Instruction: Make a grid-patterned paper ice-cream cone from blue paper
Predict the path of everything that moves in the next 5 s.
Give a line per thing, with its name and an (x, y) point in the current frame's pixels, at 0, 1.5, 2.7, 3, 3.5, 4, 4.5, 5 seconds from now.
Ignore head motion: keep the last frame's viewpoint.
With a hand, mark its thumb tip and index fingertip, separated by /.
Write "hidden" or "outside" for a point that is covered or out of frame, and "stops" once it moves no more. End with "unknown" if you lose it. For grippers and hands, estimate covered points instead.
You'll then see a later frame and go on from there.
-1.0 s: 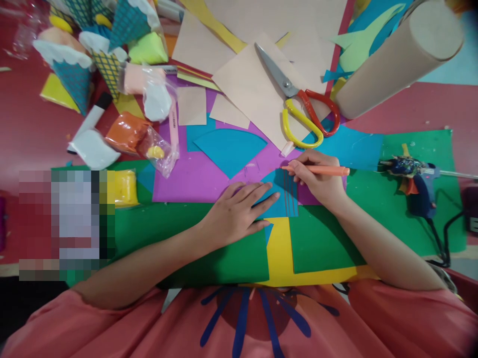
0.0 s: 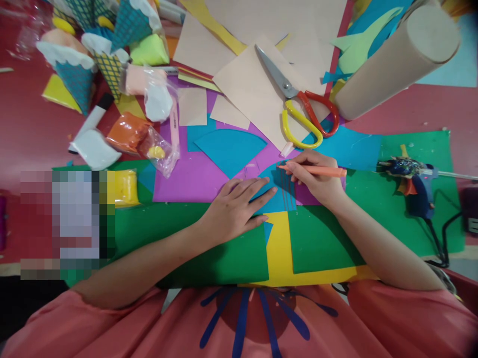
orange marker pen: (313, 170) (309, 176) (311, 178) (311, 179) (318, 177) (311, 183) (311, 185) (310, 188)
blue fan-shaped paper with drawn lines: (273, 189) (271, 184) (269, 182) stops
left hand: (266, 214)/(275, 190) (264, 210)/(273, 185) (263, 208)/(272, 185) stops
right hand: (285, 163)/(288, 172) (282, 169)/(286, 179) (283, 171)/(289, 183) (283, 173)/(290, 186) (287, 175)/(296, 190) (284, 176)/(293, 190) (285, 181)/(298, 194) (283, 187)/(302, 198)

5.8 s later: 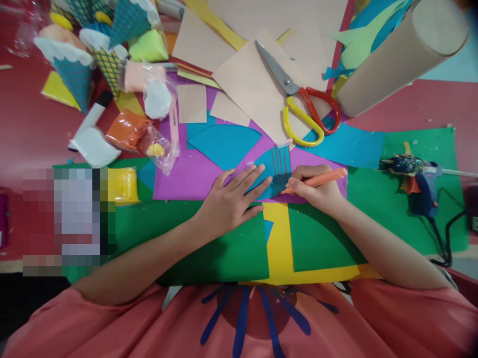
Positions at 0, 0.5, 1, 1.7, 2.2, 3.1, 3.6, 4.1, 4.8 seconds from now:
orange marker pen: (314, 182) (321, 167) (313, 170) (311, 170) (311, 170) (310, 170) (311, 172) (319, 169) (312, 178)
blue fan-shaped paper with drawn lines: (269, 178) (274, 186) (275, 191) (275, 191) (275, 190) (275, 184) stops
left hand: (263, 204)/(272, 180) (266, 214)/(275, 191) (266, 217)/(276, 195) (267, 216)/(276, 195) (266, 216)/(276, 195) (266, 212)/(277, 188) (266, 212)/(275, 189) stops
right hand: (286, 180)/(297, 193) (295, 160)/(290, 159) (290, 163)/(288, 167) (288, 165)/(286, 170) (289, 164)/(287, 171) (289, 162)/(287, 170) (287, 167)/(287, 175) (297, 163)/(297, 174) (287, 170)/(294, 185)

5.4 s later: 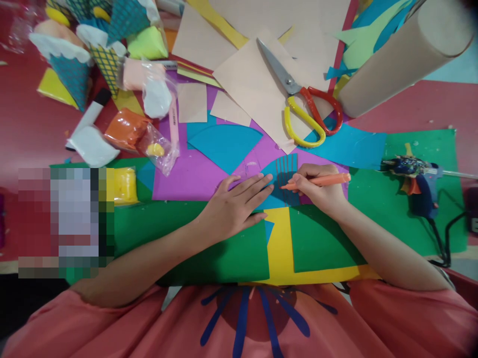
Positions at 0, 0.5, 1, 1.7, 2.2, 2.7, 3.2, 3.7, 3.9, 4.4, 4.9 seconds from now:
orange marker pen: (316, 182) (316, 183) (311, 184) (313, 185) (312, 189) (311, 190) (310, 193) (339, 174) (320, 179) (325, 194) (321, 188)
blue fan-shaped paper with drawn lines: (276, 184) (272, 179) (273, 179) (272, 179) (272, 179) (272, 179) (272, 179) (273, 188) (272, 188) (262, 179) (274, 184)
right hand: (291, 173)/(297, 190) (283, 177)/(283, 184) (281, 178)/(288, 192) (282, 179)/(291, 194) (282, 186)/(295, 200) (281, 186)/(294, 200) (281, 192)/(296, 205) (314, 154)/(298, 152) (296, 167)/(286, 155) (297, 183)/(284, 172) (295, 178)/(289, 167)

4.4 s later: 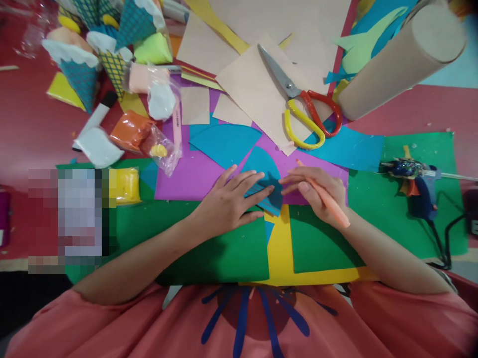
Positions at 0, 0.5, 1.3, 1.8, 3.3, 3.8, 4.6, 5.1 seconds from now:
orange marker pen: (324, 195) (321, 189) (313, 175) (313, 176) (312, 175) (313, 178) (311, 180) (310, 182)
blue fan-shaped paper with drawn lines: (262, 180) (274, 185) (278, 193) (278, 193) (276, 186) (275, 186) (274, 181) (274, 181)
left hand: (264, 212)/(272, 190) (262, 212)/(270, 193) (267, 222)/(275, 199) (266, 221)/(275, 199) (264, 212)/(274, 192) (264, 211)/(274, 192) (261, 207)/(272, 187) (261, 207)/(272, 187)
right hand: (297, 184)/(284, 173) (295, 179)/(289, 168) (290, 168)/(287, 174) (290, 167)/(288, 175) (291, 167)/(285, 174) (290, 171)/(287, 182) (283, 174)/(283, 180) (283, 175)/(283, 183)

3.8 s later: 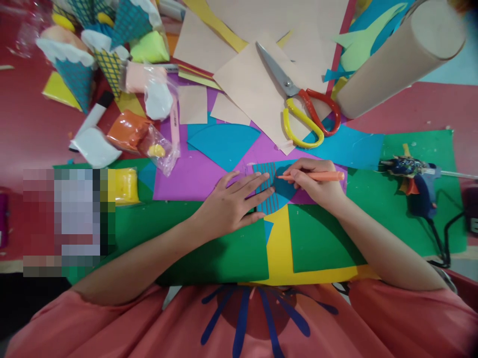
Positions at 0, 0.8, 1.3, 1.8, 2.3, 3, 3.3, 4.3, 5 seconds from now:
orange marker pen: (312, 177) (310, 179) (309, 181) (310, 181) (316, 181) (310, 186) (309, 188) (308, 188) (319, 179)
left hand: (263, 211)/(273, 192) (260, 207)/(271, 186) (260, 207)/(271, 186) (260, 207)/(271, 187) (261, 208)/(271, 186) (262, 207)/(272, 185) stops
right hand: (289, 171)/(286, 181) (282, 173)/(282, 179) (281, 174)/(282, 183) (281, 176)/(283, 186) (285, 176)/(286, 186) (278, 180)/(292, 194) (278, 184)/(293, 197) (279, 183)/(296, 196) (284, 179)/(295, 192)

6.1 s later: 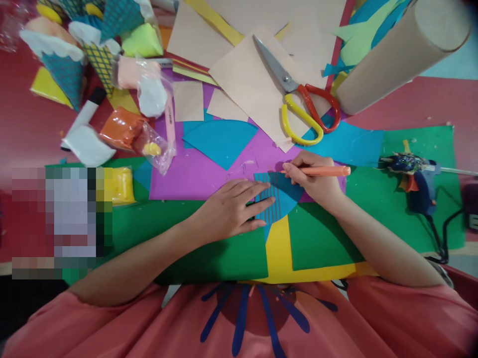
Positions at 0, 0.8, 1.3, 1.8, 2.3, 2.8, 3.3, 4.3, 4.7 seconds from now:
orange marker pen: (316, 171) (314, 173) (322, 170) (313, 171) (313, 173) (333, 168) (312, 174) stops
blue fan-shaped paper with drawn lines: (276, 194) (276, 194) (275, 185) (275, 186) (276, 186) (273, 181) stops
left hand: (264, 220)/(273, 201) (265, 221)/(273, 201) (261, 212)/(273, 191) (262, 212)/(272, 191) (261, 211)/(272, 191) (260, 208)/(271, 186) stops
right hand: (279, 163)/(293, 177) (281, 168)/(295, 181) (287, 160)/(295, 175) (281, 164)/(291, 176) (281, 169)/(297, 182) (300, 154)/(296, 174) (283, 168)/(292, 178) (281, 169)/(295, 181) (283, 175)/(299, 186)

